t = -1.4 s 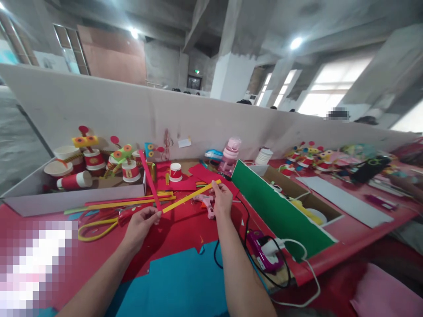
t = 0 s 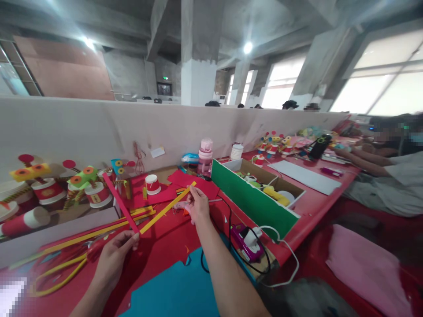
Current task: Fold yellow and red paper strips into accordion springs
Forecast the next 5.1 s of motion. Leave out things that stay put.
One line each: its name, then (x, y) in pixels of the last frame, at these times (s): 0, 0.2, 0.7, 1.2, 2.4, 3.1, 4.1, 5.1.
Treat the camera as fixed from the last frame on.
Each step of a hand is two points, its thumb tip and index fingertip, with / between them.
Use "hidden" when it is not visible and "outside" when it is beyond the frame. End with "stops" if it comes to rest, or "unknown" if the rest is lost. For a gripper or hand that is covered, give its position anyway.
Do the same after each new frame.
right hand: (192, 186)/(190, 191) (193, 186)/(191, 191) (200, 182)/(193, 187) (173, 196)/(171, 200) (180, 192)/(179, 196) (202, 183)/(202, 186) (164, 205)/(167, 211) (137, 239)/(137, 231)

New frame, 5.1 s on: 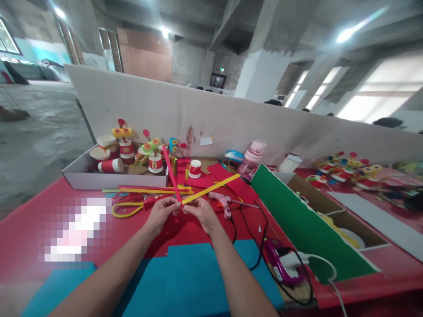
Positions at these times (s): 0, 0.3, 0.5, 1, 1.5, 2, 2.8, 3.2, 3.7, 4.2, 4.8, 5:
yellow paper strip: (211, 188) (216, 193) (218, 197) (217, 207) (142, 230) (152, 208) (150, 204) (152, 203) (162, 192) (167, 177) (176, 175) (175, 173)
red paper strip: (172, 175) (176, 177) (173, 174) (177, 175) (179, 175) (188, 168) (191, 169) (196, 170) (204, 170) (216, 190) (218, 200) (220, 205)
left hand: (181, 203)/(179, 207) (183, 204)/(180, 208) (181, 204)/(179, 207) (184, 206)/(181, 210) (184, 209)/(182, 208) (187, 207)/(186, 202) (183, 205)/(180, 209) (183, 205)/(181, 208) (174, 195)/(172, 199) (183, 204)/(182, 205) stops
right hand: (184, 207)/(183, 201) (188, 201)/(187, 205) (189, 203)/(188, 202) (187, 206)/(188, 205) (185, 205)/(185, 206) (189, 200)/(189, 203) (186, 203)/(186, 204) (185, 204)/(187, 206) (192, 201)/(194, 202) (183, 206)/(184, 208) (186, 205)/(185, 204) (186, 204)/(186, 203)

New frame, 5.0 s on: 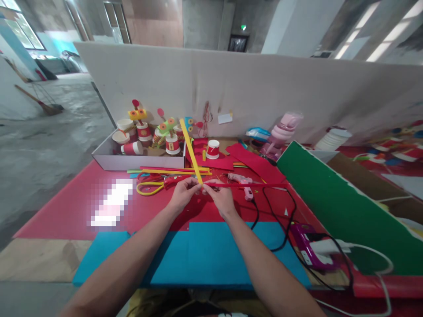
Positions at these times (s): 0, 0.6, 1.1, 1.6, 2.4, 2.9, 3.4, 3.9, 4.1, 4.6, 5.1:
red paper strip: (242, 186) (233, 174) (236, 170) (241, 183) (235, 180) (233, 174) (236, 182) (166, 218) (166, 211) (170, 215) (171, 207)
right hand: (204, 184)/(204, 184) (216, 176)/(216, 183) (212, 185)/(215, 182) (207, 182)/(206, 184) (208, 182)/(207, 184) (257, 167)/(242, 169) (206, 184)/(205, 185) (203, 185)/(204, 184) (204, 185)/(203, 182) (205, 184)/(203, 181) (208, 181)/(207, 180)

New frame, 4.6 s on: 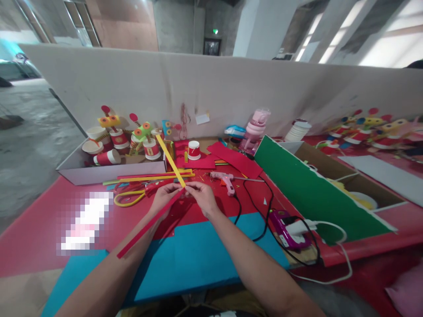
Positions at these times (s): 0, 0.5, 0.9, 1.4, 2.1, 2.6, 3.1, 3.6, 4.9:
yellow paper strip: (171, 160) (177, 152) (197, 154) (214, 164) (217, 176) (213, 175) (150, 217) (153, 193) (148, 191)
red paper strip: (152, 224) (152, 215) (147, 183) (157, 165) (172, 157) (171, 158) (173, 158) (185, 154) (190, 155)

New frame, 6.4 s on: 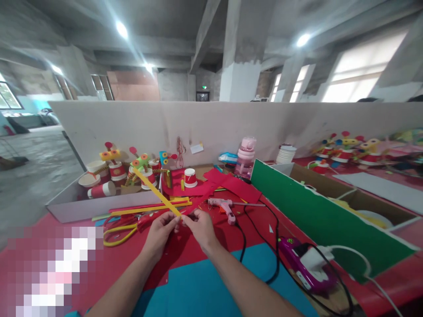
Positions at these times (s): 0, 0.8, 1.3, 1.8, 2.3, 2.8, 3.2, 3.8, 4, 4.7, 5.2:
yellow paper strip: (158, 194) (172, 186) (170, 186) (166, 187) (169, 189) (170, 186) (187, 180) (193, 183) (194, 183) (199, 188) (209, 196)
red paper strip: (206, 196) (219, 208) (214, 206) (206, 203) (206, 211) (142, 245) (144, 211) (150, 208) (149, 208) (149, 203) (163, 192)

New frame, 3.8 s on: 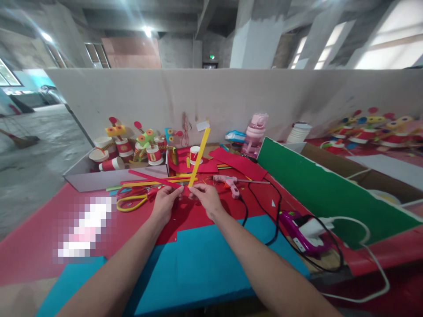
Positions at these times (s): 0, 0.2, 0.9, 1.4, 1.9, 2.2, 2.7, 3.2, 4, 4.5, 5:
yellow paper strip: (200, 158) (200, 158) (205, 162) (215, 171) (210, 175) (208, 172) (211, 178) (161, 223) (157, 211) (161, 176) (159, 180)
red paper strip: (158, 180) (158, 180) (157, 175) (170, 166) (167, 164) (165, 165) (169, 166) (168, 164) (177, 160) (201, 161) (201, 161)
right hand: (189, 186)/(189, 190) (190, 186)/(190, 190) (188, 188)/(189, 191) (189, 187)/(190, 189) (227, 163)/(227, 167) (236, 163)/(231, 167) (188, 190)/(188, 190) stops

